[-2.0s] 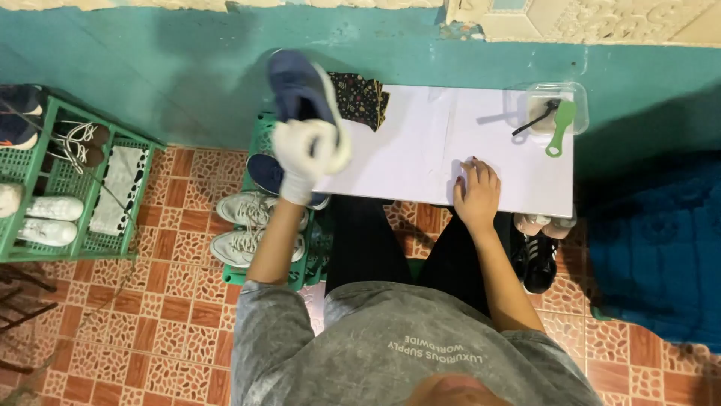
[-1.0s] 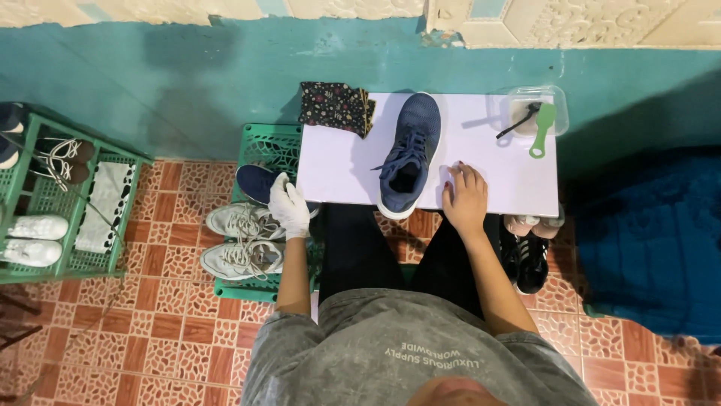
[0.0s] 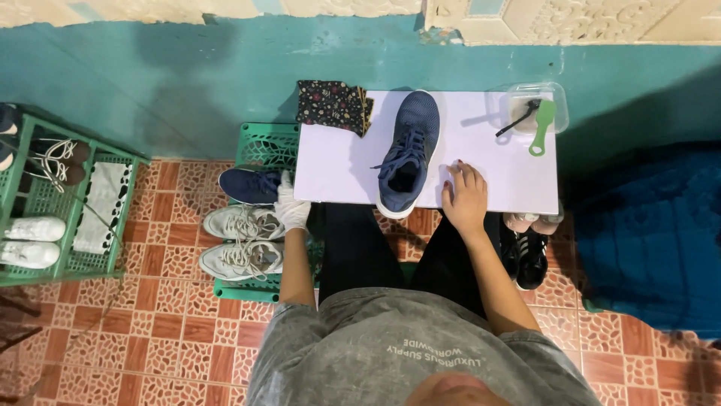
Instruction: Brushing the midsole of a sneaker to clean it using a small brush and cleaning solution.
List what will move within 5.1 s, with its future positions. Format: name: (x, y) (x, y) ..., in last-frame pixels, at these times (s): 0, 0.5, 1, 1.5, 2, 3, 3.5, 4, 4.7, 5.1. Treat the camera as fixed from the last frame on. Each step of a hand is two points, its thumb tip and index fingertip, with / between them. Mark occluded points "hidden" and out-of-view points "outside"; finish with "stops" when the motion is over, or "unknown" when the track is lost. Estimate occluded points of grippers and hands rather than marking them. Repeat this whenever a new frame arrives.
navy sneaker with white sole: (408, 153) (409, 154) (410, 153) (411, 155) (411, 153) (408, 153) (404, 166) (406, 172) (406, 169) (407, 160)
left hand: (301, 190)/(289, 172) (330, 167)/(326, 160) (397, 171)/(382, 142) (396, 178)/(394, 142) (386, 176)/(404, 165) (389, 183)/(406, 172) (398, 180)/(410, 157) (291, 164)/(273, 148) (345, 198)/(324, 184) (428, 213)/(378, 177)
right hand: (447, 184)/(449, 169) (413, 170)/(415, 142) (446, 157)/(439, 155) (425, 166)/(421, 151) (426, 170)/(424, 163) (408, 171)/(412, 169) (412, 187)/(419, 179) (510, 165)/(506, 164) (551, 158)/(554, 157) (535, 150)/(548, 127)

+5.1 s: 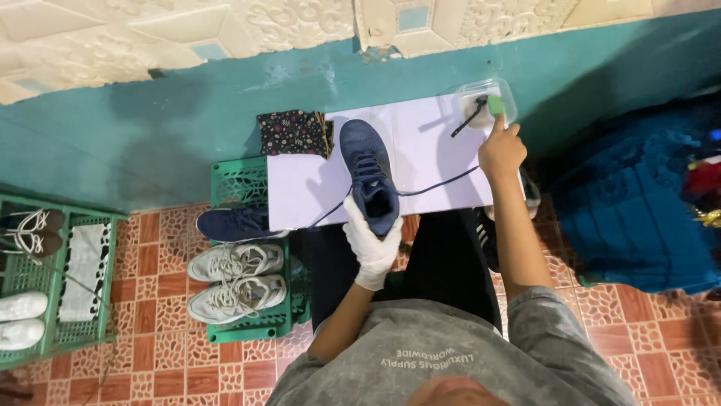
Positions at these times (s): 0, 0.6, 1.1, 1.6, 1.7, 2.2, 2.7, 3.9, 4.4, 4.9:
navy sneaker with white sole: (370, 175) (366, 171) (366, 171) (365, 170) (365, 173) (381, 172) (376, 168) (388, 164) stops
green scrub brush: (497, 111) (490, 113) (494, 109) (500, 94) (508, 87) (508, 99) (489, 115) (396, 182) (388, 182) (379, 196)
left hand: (401, 222)/(346, 196) (365, 218)/(314, 188) (333, 217)/(309, 218) (335, 198)/(334, 205) (345, 200)/(318, 213) (376, 222)/(330, 188) (375, 209)/(335, 180) (375, 205)/(338, 172) stops
right hand: (493, 143)/(501, 119) (496, 135)/(499, 121) (496, 122)/(498, 117) (510, 111)/(506, 102) (518, 107)/(518, 87) (511, 126)/(515, 103) (495, 139)/(496, 118) (410, 205)/(401, 191) (406, 205)/(397, 191) (400, 216)/(385, 201)

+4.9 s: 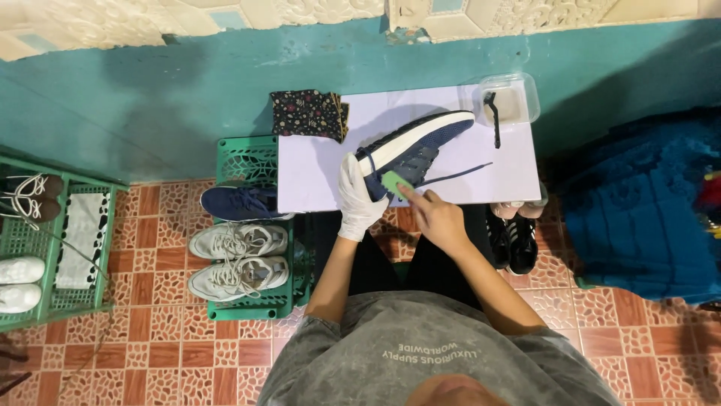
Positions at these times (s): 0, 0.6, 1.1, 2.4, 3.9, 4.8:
green scrub brush: (398, 186) (405, 178) (409, 184) (435, 160) (414, 147) (422, 176)
left hand: (389, 192)/(352, 156) (378, 191)/(337, 146) stops
right hand: (416, 207)/(402, 191) (417, 192)/(414, 175) (421, 194)/(418, 181) (442, 174)/(443, 161) (425, 161)/(426, 149) (429, 188)/(429, 173)

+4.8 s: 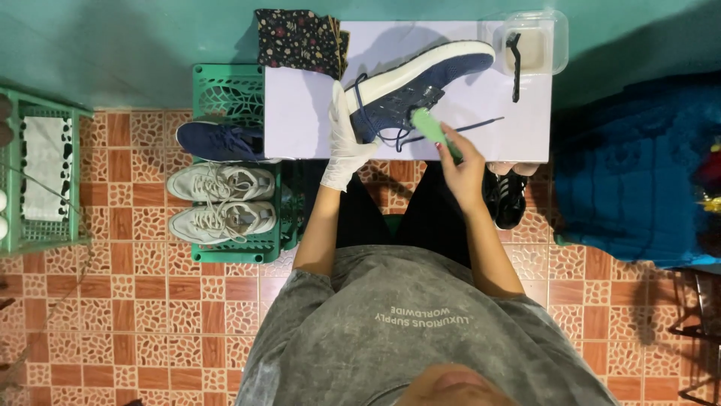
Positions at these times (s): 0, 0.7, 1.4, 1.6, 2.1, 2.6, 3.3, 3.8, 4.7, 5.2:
green scrub brush: (431, 129) (447, 117) (452, 113) (437, 119) (411, 133) (378, 139) (370, 141) (368, 135) (384, 119) (481, 85)
left hand: (382, 139)/(337, 81) (382, 138)/(336, 81) (380, 139)/(336, 82) (381, 141)/(337, 81) (380, 138)/(335, 82) (377, 144)/(337, 83) (376, 115)/(329, 86) (384, 142)/(332, 84) stops
right hand: (438, 144)/(441, 126) (453, 133)/(457, 114) (458, 132)/(463, 111) (446, 137)/(446, 118) (416, 149)/(419, 137) (393, 156)/(391, 140) (388, 159)/(381, 140) (381, 155)/(378, 135) (399, 138)/(396, 118) (474, 108)/(490, 84)

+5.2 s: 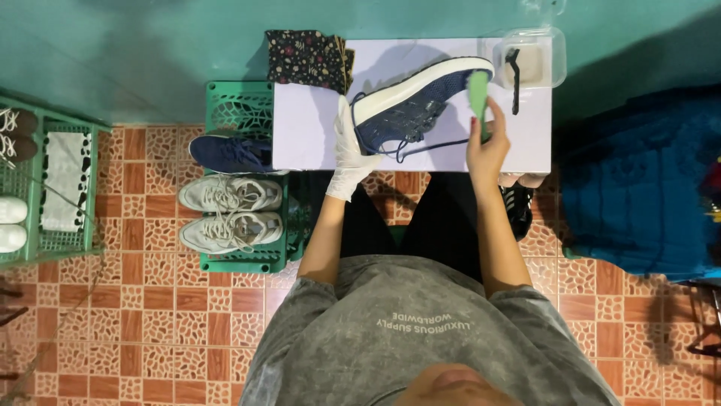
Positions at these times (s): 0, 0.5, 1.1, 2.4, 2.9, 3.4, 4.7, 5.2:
navy sneaker with white sole: (412, 105) (413, 104) (413, 104) (411, 104) (413, 105) (412, 104) (407, 105) (402, 91)
green scrub brush: (479, 97) (483, 100) (470, 103) (454, 102) (440, 106) (456, 92) (537, 68) (553, 62)
left hand: (384, 154)/(341, 96) (385, 153)/(341, 96) (385, 153)/(341, 97) (384, 156)/(342, 98) (384, 159)/(341, 99) (383, 160)/(341, 100) (354, 126)/(339, 112) (399, 121)/(396, 117)
right hand: (473, 119)/(487, 96) (478, 122)/(495, 101) (466, 123)/(479, 103) (451, 124)/(462, 99) (443, 130)/(445, 104) (452, 121)/(453, 96) (539, 87)/(540, 76) (559, 82)/(558, 70)

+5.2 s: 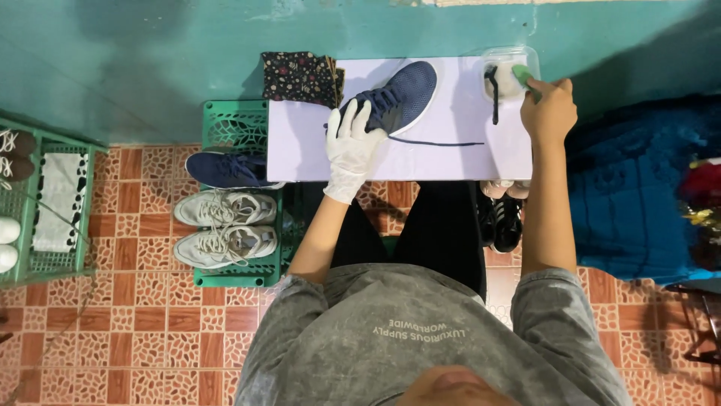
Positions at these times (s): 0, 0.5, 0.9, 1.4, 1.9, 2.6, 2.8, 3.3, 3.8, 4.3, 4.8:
navy sneaker with white sole: (389, 107) (387, 107) (388, 108) (380, 113) (382, 111) (389, 130) stops
green scrub brush: (525, 78) (529, 71) (516, 75) (546, 57) (528, 83) (400, 153) (381, 154) (373, 162) (391, 155) (407, 145) (402, 133)
left hand: (385, 133)/(382, 129) (381, 135)/(393, 121) (375, 119)/(372, 120) (231, 138)/(190, 142) (372, 153)/(326, 111) (364, 142)/(336, 124) (360, 144)/(339, 126) (353, 141)/(341, 128) (353, 138)/(344, 127) (354, 142)/(342, 129) (352, 144)/(341, 131)
right hand: (532, 96)/(530, 85) (538, 91)/(535, 74) (524, 89)/(519, 77) (551, 76)/(553, 58) (525, 109)/(527, 91) (423, 168)/(417, 159) (401, 172)/(389, 160) (395, 177)/(384, 169) (406, 180)/(397, 161) (421, 172)/(413, 152) (421, 150)/(411, 133)

